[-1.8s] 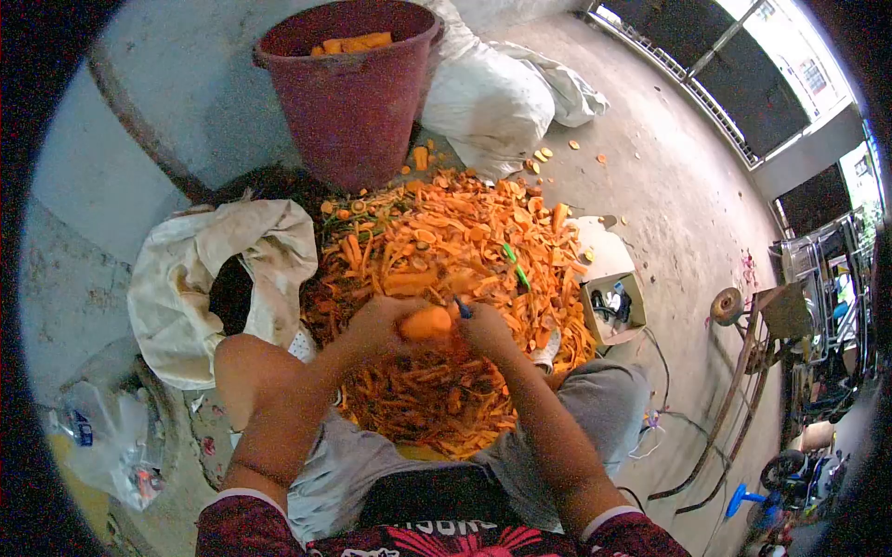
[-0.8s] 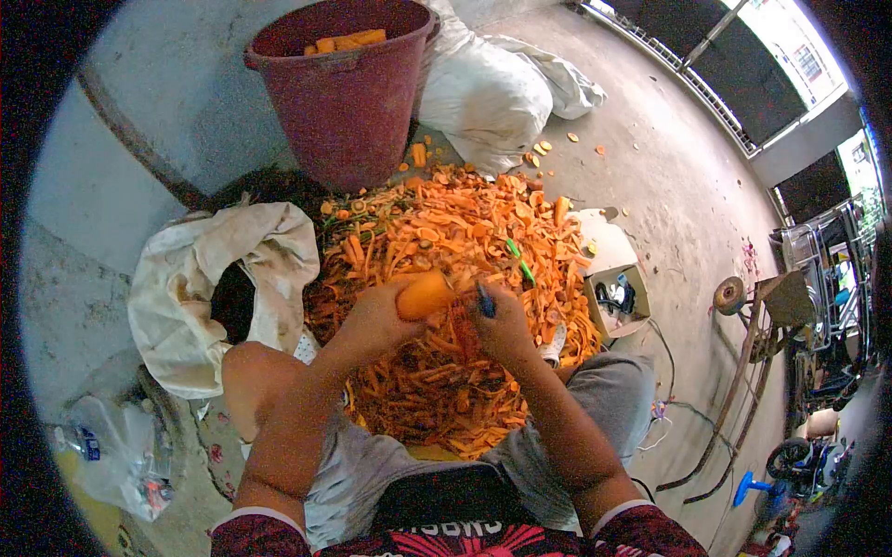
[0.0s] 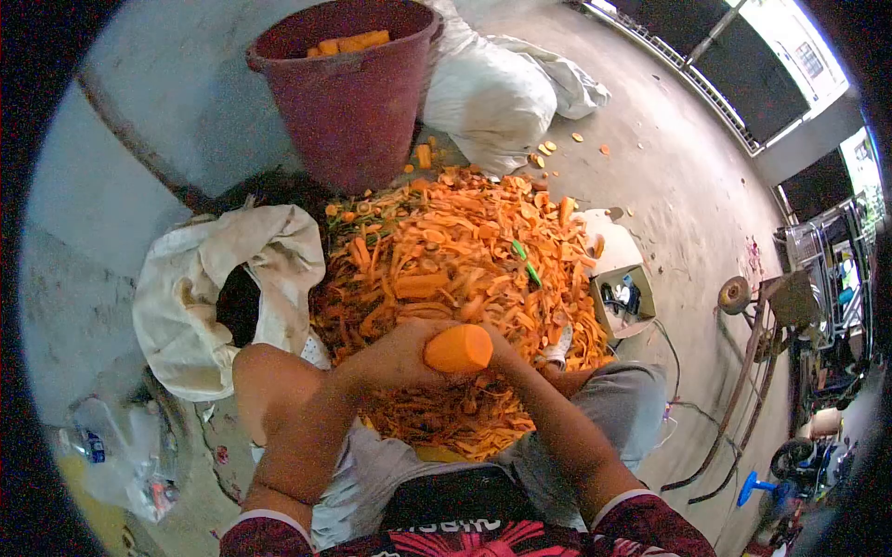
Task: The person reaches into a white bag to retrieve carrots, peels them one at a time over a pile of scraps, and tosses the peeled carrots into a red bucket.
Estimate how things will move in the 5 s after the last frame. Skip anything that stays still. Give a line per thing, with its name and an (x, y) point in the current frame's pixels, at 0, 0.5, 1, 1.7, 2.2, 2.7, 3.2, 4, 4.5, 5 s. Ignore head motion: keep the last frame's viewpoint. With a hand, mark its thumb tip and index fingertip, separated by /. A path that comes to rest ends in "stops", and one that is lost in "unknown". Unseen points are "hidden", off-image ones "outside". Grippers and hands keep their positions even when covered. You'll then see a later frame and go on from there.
thick orange carrot: (457, 350) (367, 166) (334, 37) hidden hidden hidden hidden hidden hidden hidden
long orange carrot: hidden hidden hidden hidden hidden hidden (219, 303) (397, 302) (454, 317) (459, 327)
blue-handled knife: (461, 337) (440, 365) (477, 349) (537, 330) (517, 332) (504, 326) (521, 320) (566, 310) (577, 281) (533, 260)
red plastic peeler: (470, 372) (464, 396) (500, 384) (528, 357) (510, 363) (494, 356) (511, 352) (539, 337) (530, 313) (482, 291)
left hand: (461, 390)/(474, 356) (342, 177)/(342, 154) (236, 289)/(236, 286) (179, 280)/(176, 282) (229, 298)/(221, 288) (247, 298)/(241, 294) (201, 290)/(201, 288) (369, 281)/(395, 280) (446, 301)/(468, 301) (452, 302)/(473, 311)
right hand: (458, 343)/(464, 337) (456, 379)/(455, 373) (489, 369)/(495, 361) (530, 339)/(532, 337) (516, 348)/(511, 342) (494, 339)/(498, 343) (516, 333)/(514, 329) (548, 315)/(547, 312) (544, 293)/(542, 291) (493, 268)/(497, 260)

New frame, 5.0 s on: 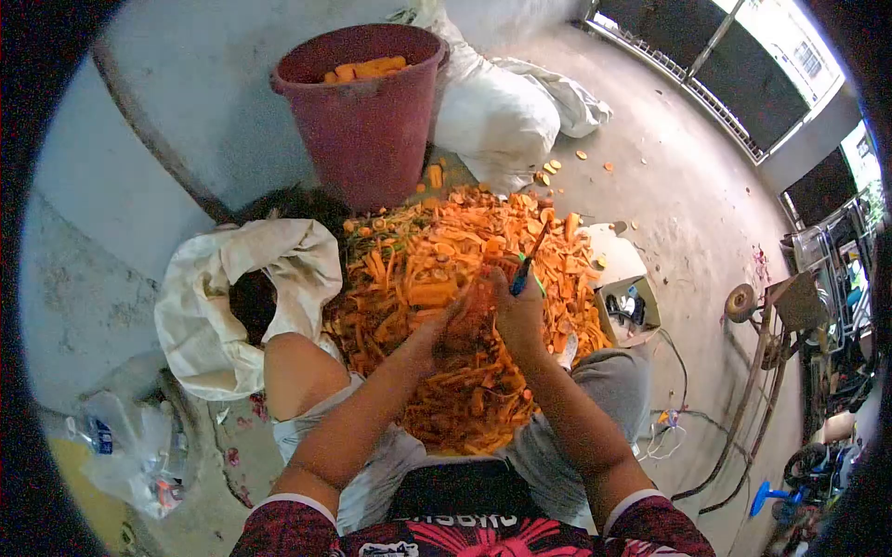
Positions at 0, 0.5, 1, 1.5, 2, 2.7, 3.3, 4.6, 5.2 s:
long orange carrot: (464, 323) (470, 322) (466, 323) (472, 338) (482, 349) (478, 339) (466, 328) stops
blue-handled knife: (528, 260) (510, 264) (528, 269) (604, 238) (581, 235) (555, 252) (512, 286) (507, 289) (534, 270)
red plastic peeler: (484, 288) (484, 291) (487, 288) (557, 255) (554, 252) (527, 266) (483, 291) (479, 300) (494, 288)
left hand: (458, 300)/(478, 310) (474, 303)/(495, 312) (458, 304)/(477, 313) (470, 327)/(486, 333) (477, 336)/(489, 352) (474, 325)/(481, 342) (461, 309)/(480, 326) stops
right hand: (493, 268)/(497, 261) (506, 272)/(514, 268) (501, 266)/(502, 264) (578, 240)/(576, 244) (571, 247)/(575, 242) (538, 252)/(545, 248) (492, 281)/(498, 277) (497, 282)/(502, 271) (504, 272)/(506, 262)

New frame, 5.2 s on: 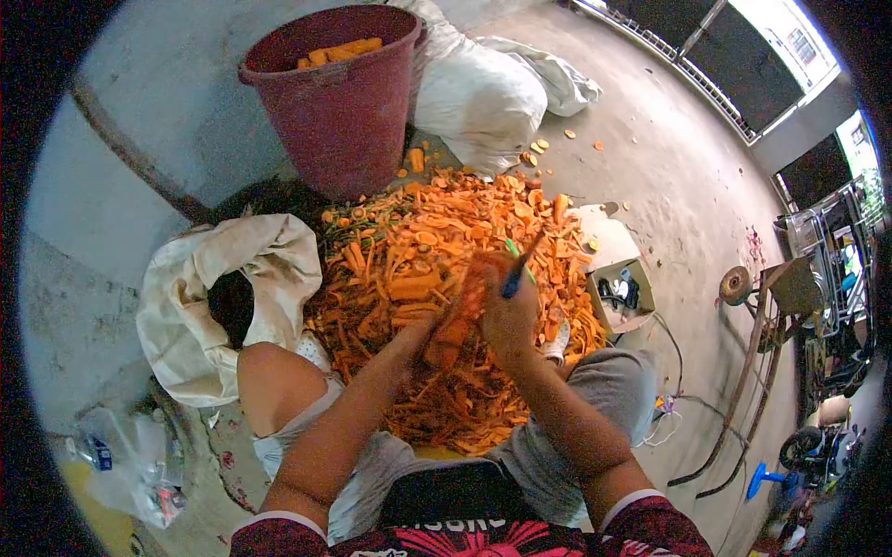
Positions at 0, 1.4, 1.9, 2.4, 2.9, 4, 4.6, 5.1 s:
long orange carrot: (452, 329) (449, 333) (464, 341) (447, 335) (446, 331) (446, 317) (433, 291) (422, 302)
blue-handled knife: (520, 267) (547, 251) (595, 241) (492, 275) (511, 265) (544, 249) (500, 267) (470, 292)
red plastic peeler: (475, 288) (494, 279) (553, 255) (463, 298) (468, 290) (498, 272) (493, 299) (483, 332)
left hand: (445, 310)/(462, 326) (446, 312)/(466, 325) (449, 326)/(466, 337) (442, 320)/(458, 333) (438, 308)/(458, 312) (434, 309)/(453, 319) (443, 313)/(426, 293) (434, 318)/(419, 293)
right hand: (487, 271)/(489, 259) (510, 252)/(512, 250) (570, 237)/(572, 235) (486, 276)/(488, 269) (479, 268)/(489, 255) (515, 247)/(514, 248) (499, 278)/(500, 263) (484, 311)/(483, 300)

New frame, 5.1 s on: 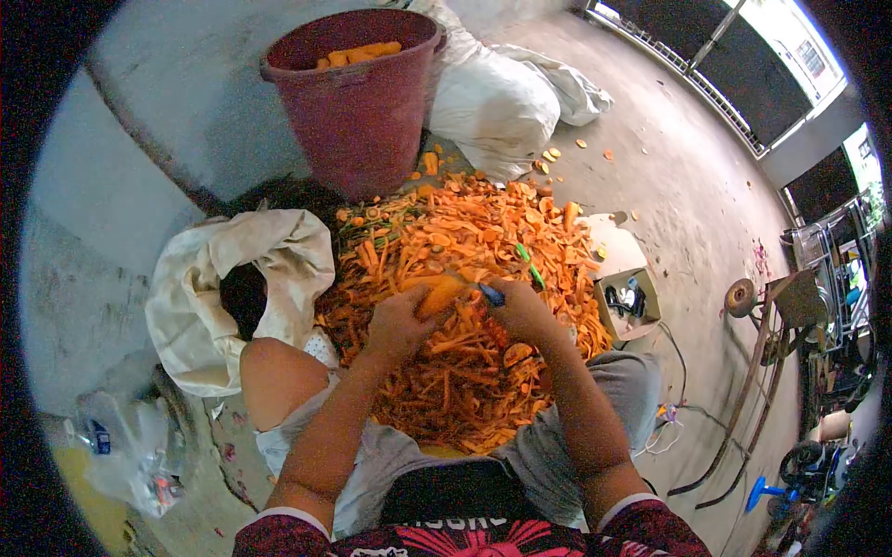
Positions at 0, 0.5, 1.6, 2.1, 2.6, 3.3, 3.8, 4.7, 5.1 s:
long orange carrot: (438, 297) (388, 287) (472, 356) (476, 353) (477, 355) (474, 354) (478, 358) stops
blue-handled knife: (484, 290) (491, 300) (489, 372) (483, 373) (492, 371) (480, 376) (493, 371) (482, 382) (486, 377)
left hand: (450, 312)/(435, 288) (396, 283)/(404, 269) (471, 364)/(459, 360) (469, 368)/(460, 356) (477, 369)/(468, 359) (464, 368)/(456, 361) (479, 377)/(472, 367) stops
right hand: (497, 309)/(496, 298) (492, 318)/(496, 316) (490, 392)/(493, 395) (486, 396)/(494, 399) (488, 388)/(492, 388) (481, 391)/(486, 391) (492, 390)/(499, 393) (478, 395)/(483, 399) (479, 391)/(487, 394)

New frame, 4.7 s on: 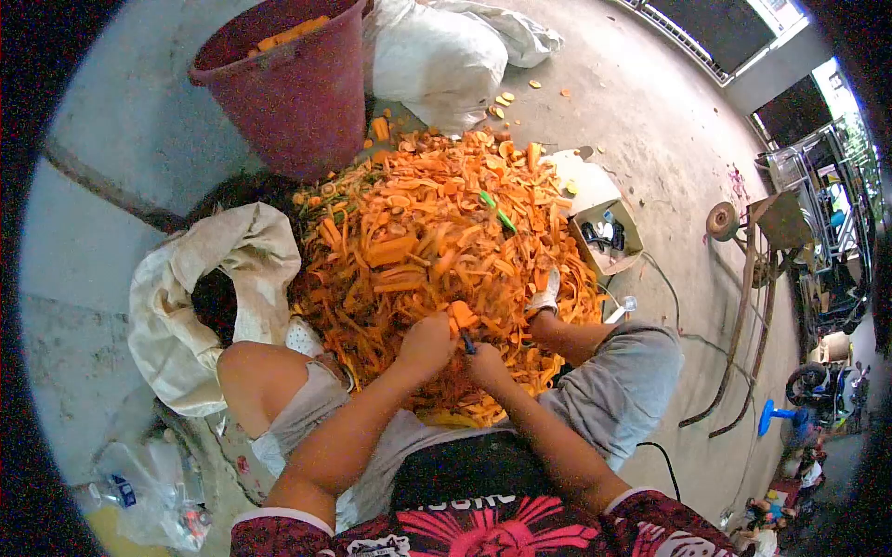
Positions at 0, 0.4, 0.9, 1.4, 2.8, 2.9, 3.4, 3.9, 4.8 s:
long orange carrot: (459, 316) (459, 318) (452, 322) (452, 321) (447, 323) (447, 323) (450, 326) (455, 323) (395, 258)
blue-handled knife: (467, 340) (471, 334) (476, 334) (463, 344) (451, 347) (452, 347) (464, 338) (481, 334) (441, 276)
left hand: (455, 336)/(443, 330) (457, 339)/(447, 326) (450, 337)/(436, 334) (448, 337)/(436, 333) (441, 347)/(426, 344) (441, 347)/(428, 343) (453, 347)/(437, 343) (452, 349)/(441, 339) (384, 282)/(374, 255)
right hand: (465, 355)/(471, 358) (466, 350)/(475, 352) (469, 341)/(467, 350) (469, 359)/(474, 363) (459, 363)/(467, 364) (461, 362)/(468, 363) (472, 352)/(479, 353) (482, 346)/(490, 350) (445, 307)/(443, 292)

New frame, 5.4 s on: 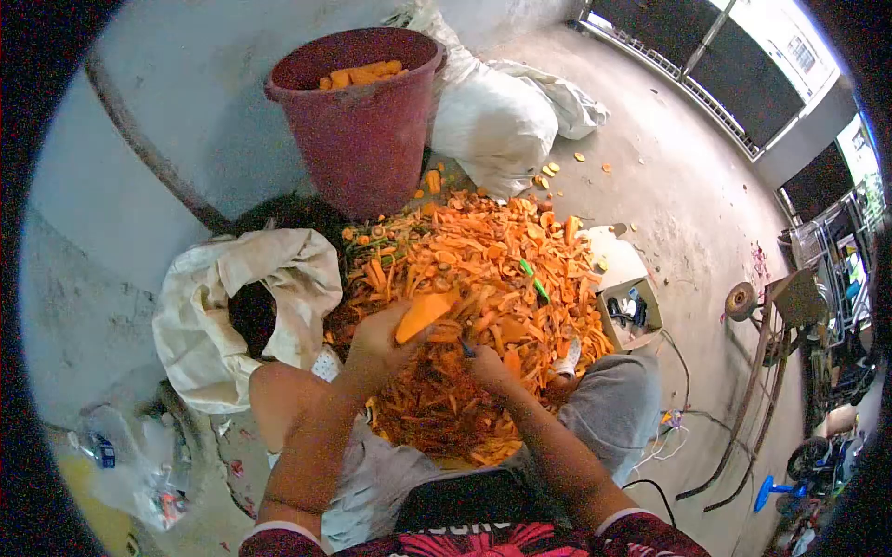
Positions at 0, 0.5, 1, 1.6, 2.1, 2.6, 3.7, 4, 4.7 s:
long orange carrot: (422, 315) (332, 102) (329, 71) hidden hidden hidden hidden hidden hidden
dirty unpeeled carrot: hidden hidden hidden hidden hidden (268, 317) (473, 305) (468, 307) (459, 308)
blue-handled knife: (467, 347) (461, 362) (660, 349) (610, 319) (574, 311) (589, 306) (529, 238) (513, 252) (523, 242)
red plastic peeler: hidden (480, 401) (608, 347) (581, 343) (551, 336) (561, 337) (488, 263) (480, 269) (479, 265)
left hand: (428, 333)/(422, 305) (295, 105)/(297, 80) (258, 310)/(259, 311) (261, 303)/(257, 300) (261, 287)/(252, 291) (254, 309)/(270, 309) (463, 273)/(486, 291) (463, 277)/(481, 303) (453, 283)/(474, 293)
right hand: (464, 357)/(469, 365) (476, 378)/(483, 379) (629, 334)/(626, 319) (582, 325)/(583, 324) (549, 319)/(552, 318) (568, 317)/(563, 314) (499, 247)/(505, 242) (495, 249)/(503, 243) (487, 249)/(495, 248)

